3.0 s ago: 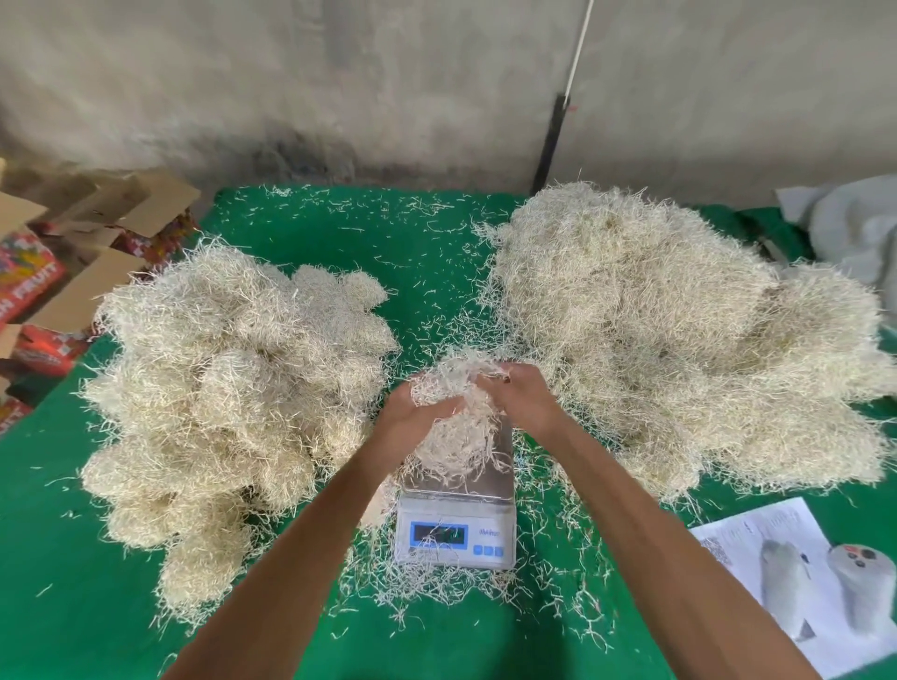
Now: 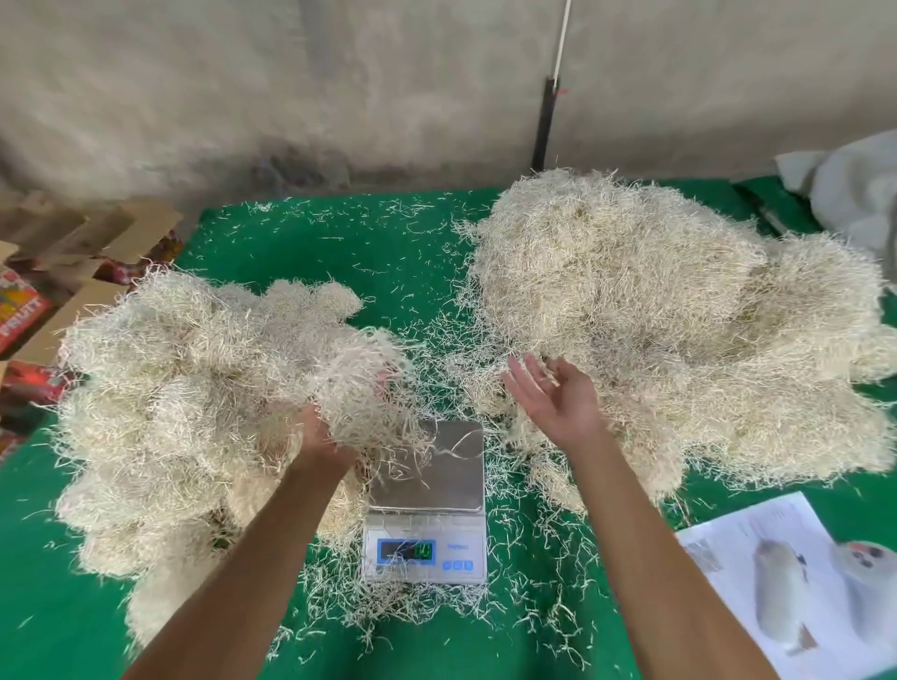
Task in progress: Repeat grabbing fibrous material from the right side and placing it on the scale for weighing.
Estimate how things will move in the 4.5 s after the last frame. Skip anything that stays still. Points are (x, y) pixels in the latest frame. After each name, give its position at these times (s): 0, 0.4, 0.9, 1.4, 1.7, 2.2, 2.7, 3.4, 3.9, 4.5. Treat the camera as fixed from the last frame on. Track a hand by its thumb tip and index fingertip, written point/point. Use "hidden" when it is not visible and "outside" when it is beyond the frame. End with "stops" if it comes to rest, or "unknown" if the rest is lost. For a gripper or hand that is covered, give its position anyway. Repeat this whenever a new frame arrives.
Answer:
bundle of pale wood wool: (364, 395) (368, 399) (384, 407) (401, 416) (407, 429) (418, 457) stops
left hand: (341, 428)/(311, 434) (352, 438)/(354, 430) unknown
right hand: (539, 366)/(539, 360) (440, 390)/(437, 369) (540, 366)/(530, 370) (480, 369)/(502, 404) (435, 408)/(435, 436) (449, 422)/(480, 446) (489, 443)/(498, 467) (434, 400)/(461, 408) (462, 395)/(469, 406) (472, 340)/(483, 344)

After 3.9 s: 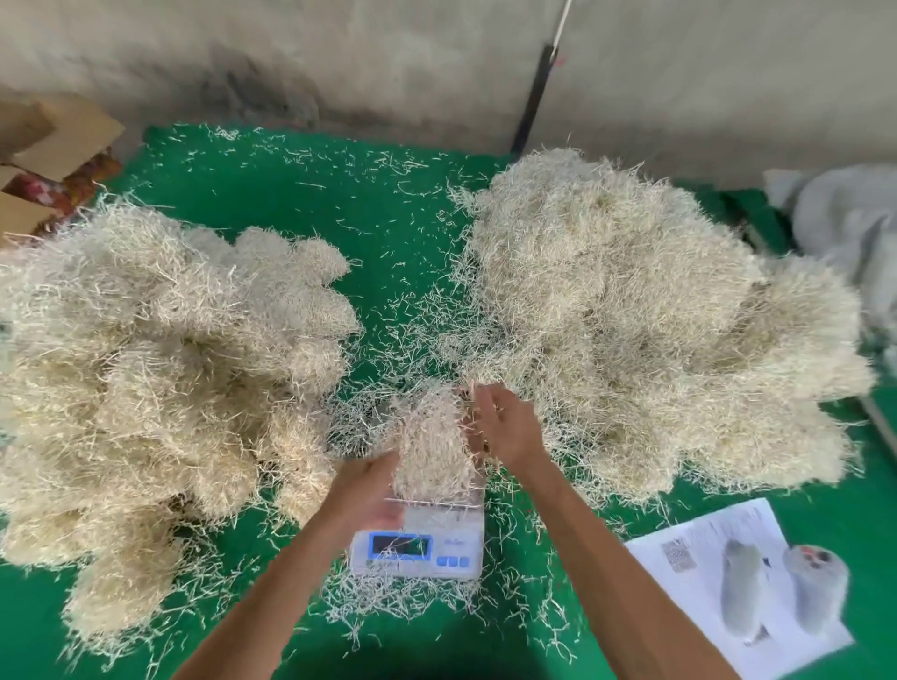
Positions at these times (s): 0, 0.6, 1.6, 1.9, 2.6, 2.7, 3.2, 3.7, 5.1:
small tuft of wood wool strands: hidden (497, 336) (476, 295) (469, 297) (438, 288) (433, 302) (447, 288) (377, 313) hidden
left hand: (406, 465)/(391, 469) (488, 367)/(470, 345) (421, 296)/(404, 283) (383, 301)/(367, 289) (427, 288)/(416, 274) (418, 304)/(399, 273) (459, 249)/(463, 268) (370, 288)/(343, 291) (328, 430)/(324, 455)
right hand: (477, 389)/(478, 397) (495, 330)/(502, 335) (548, 298)/(551, 285) (583, 300)/(582, 295) (629, 293)/(626, 298) (632, 303)/(626, 306) (500, 312)/(505, 276) (469, 326)/(488, 354) (490, 430)/(487, 427)

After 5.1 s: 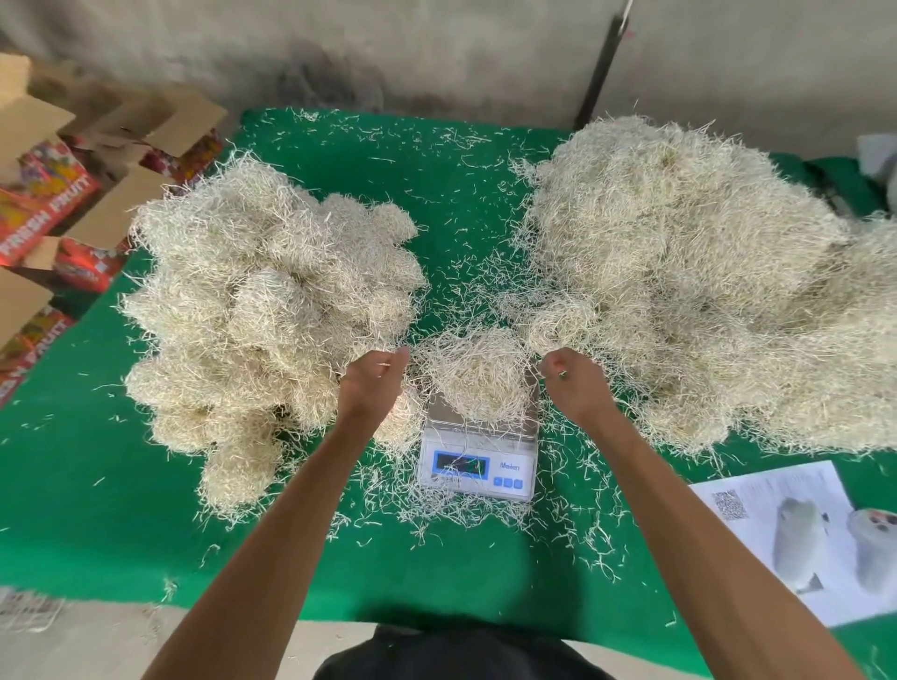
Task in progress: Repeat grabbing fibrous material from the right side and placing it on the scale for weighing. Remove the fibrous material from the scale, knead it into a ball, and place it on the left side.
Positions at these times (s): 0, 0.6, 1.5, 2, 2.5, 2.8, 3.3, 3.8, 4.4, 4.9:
bundle of pale wood wool: (479, 374) (484, 375) (426, 302) (428, 288) (371, 294) (372, 326) (337, 336) hidden hidden hidden
bundle of pale wood wool: hidden hidden hidden hidden hidden hidden hidden hidden (555, 318) (544, 302)
left hand: (407, 348)/(402, 372) (438, 331)/(426, 332) (446, 309)/(448, 294) (434, 296)/(469, 304) (352, 285)/(377, 288) (347, 314)/(359, 322) (310, 352)/(319, 349) (495, 315)/(495, 317) (548, 293)/(532, 292) (541, 289)/(536, 301)
right hand: (547, 365)/(544, 364) (552, 330)/(531, 363) (423, 298)/(420, 284) (406, 260)/(409, 247) (366, 297)/(354, 277) (362, 327)/(375, 307) (340, 312)/(361, 299) (522, 309)/(537, 293) (560, 310)/(583, 294) (568, 285)/(553, 289)

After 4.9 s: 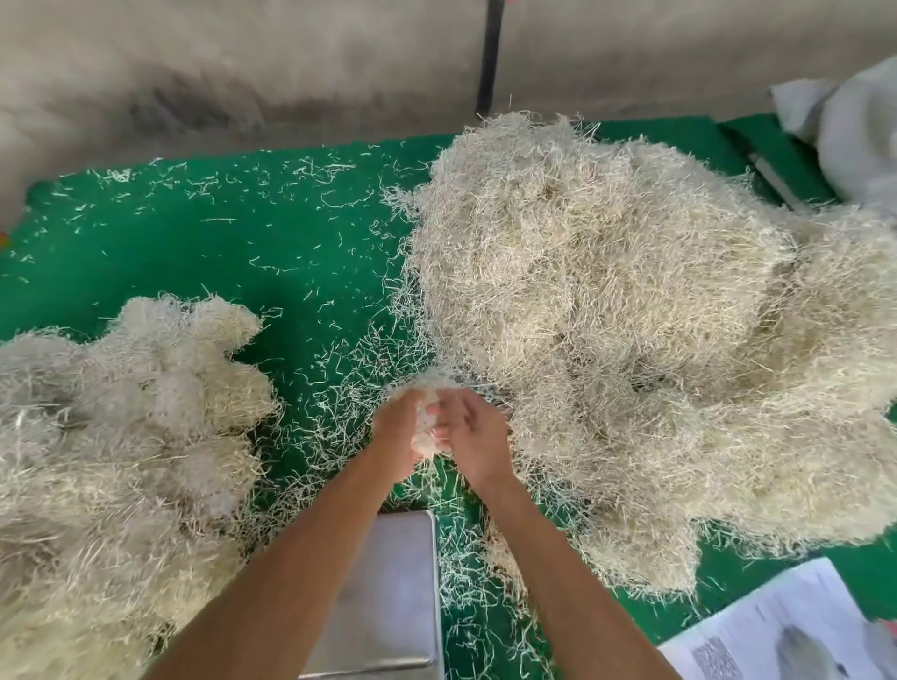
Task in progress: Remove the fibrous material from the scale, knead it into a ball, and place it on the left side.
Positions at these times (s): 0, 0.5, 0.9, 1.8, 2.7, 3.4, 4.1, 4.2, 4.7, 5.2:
bundle of pale wood wool: (428, 416) (414, 431) (389, 425) (319, 506) (405, 458) (365, 467) (302, 424) (297, 421) (305, 458) (315, 406)
left hand: (422, 395)/(423, 405) (391, 395)/(390, 399) (375, 395)/(390, 397) (289, 468)/(320, 464) (406, 423)/(395, 416) (359, 440)/(364, 427) (223, 432)/(274, 437) (210, 423)/(265, 429) (283, 418)/(308, 414) (233, 399)/(258, 406)
right hand: (449, 396)/(433, 402) (473, 449)/(461, 427) (427, 420)/(434, 398) (349, 485)/(333, 499) (470, 437)/(471, 439) (482, 464)/(484, 455) (426, 452)/(436, 433) (431, 435)/(444, 434) (441, 403)/(433, 391) (374, 457)/(389, 395)

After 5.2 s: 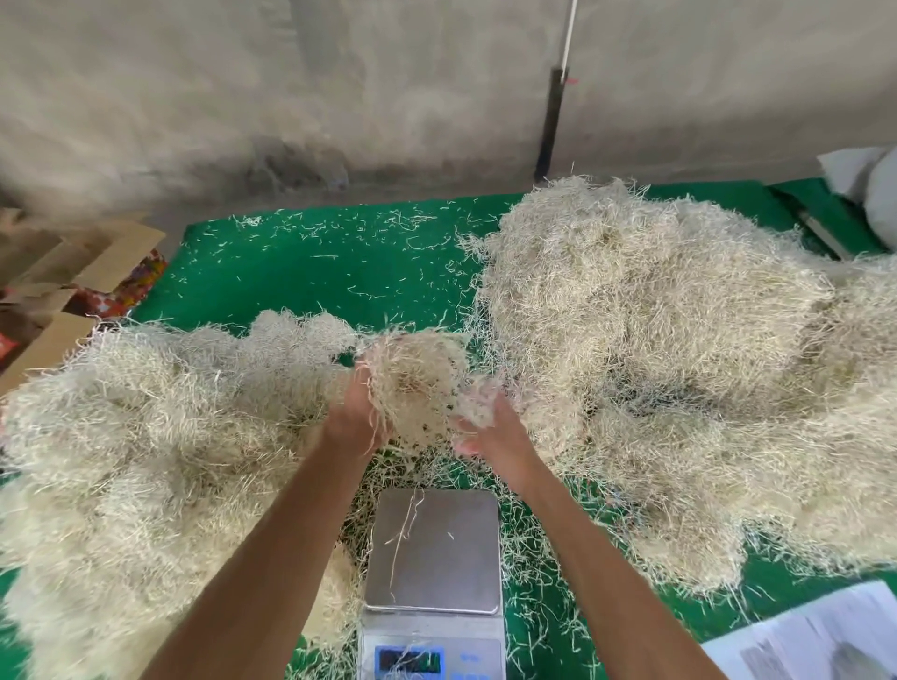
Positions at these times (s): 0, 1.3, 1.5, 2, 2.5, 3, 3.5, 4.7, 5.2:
bundle of pale wood wool: (416, 386) (378, 476) (398, 439) (363, 478) (399, 554) (406, 559) (406, 559) (257, 531) (328, 481)
left hand: (363, 371)/(371, 385) (354, 451)/(388, 459) (335, 467)/(395, 483) (333, 455)/(389, 460) (336, 547)/(344, 534) (343, 564)/(349, 564) (337, 572)/(345, 565) (249, 539)/(277, 541) (275, 501)/(300, 502)
right hand: (457, 432)/(470, 386) (339, 458)/(393, 404) (386, 408)/(426, 378) (337, 472)/(390, 439) (384, 549)/(435, 492) (462, 521)/(489, 499) (454, 531)/(480, 513) (197, 580)/(198, 541) (232, 520)/(260, 474)

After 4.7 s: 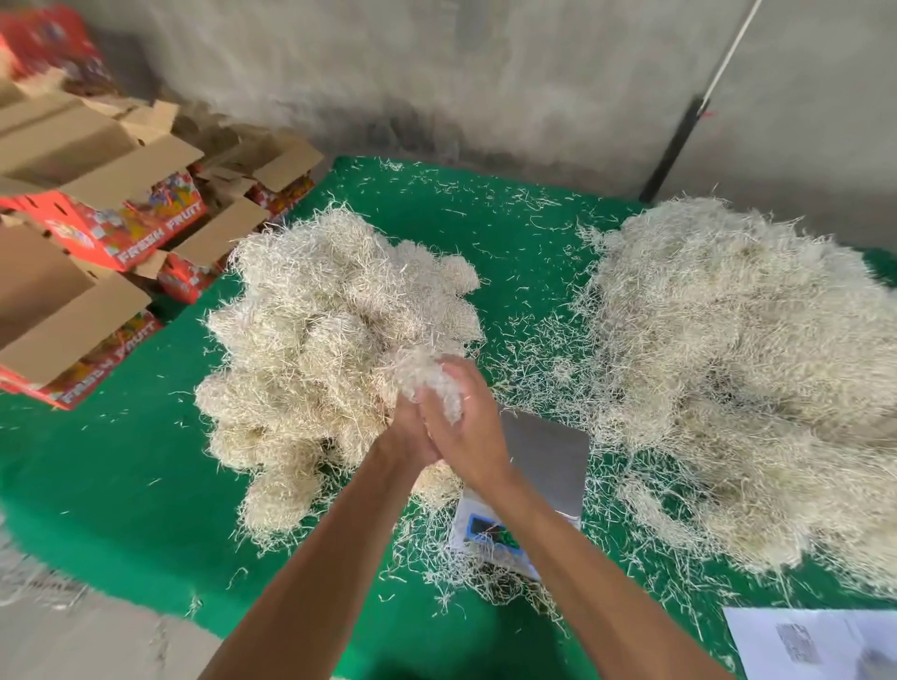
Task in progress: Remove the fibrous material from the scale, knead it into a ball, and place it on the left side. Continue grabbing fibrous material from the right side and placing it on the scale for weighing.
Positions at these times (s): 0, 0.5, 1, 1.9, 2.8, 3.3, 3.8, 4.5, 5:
bundle of pale wood wool: (428, 386) (480, 370) (487, 331) (497, 292) stops
bundle of pale wood wool: hidden hidden hidden hidden (615, 360) (595, 351) (597, 312) (583, 291) (632, 327)
left hand: (431, 384)/(456, 390) (461, 362)/(486, 366) (438, 309)/(451, 313) (572, 329)/(579, 335) (600, 344)/(589, 353) unknown
right hand: (423, 386)/(427, 361) (459, 352)/(468, 333) (499, 342)/(508, 316) (614, 356)/(612, 359) (654, 349)/(645, 346) (644, 344)/(643, 325) (614, 327)/(607, 325) (661, 345)/(686, 345) (664, 291)/(625, 296)

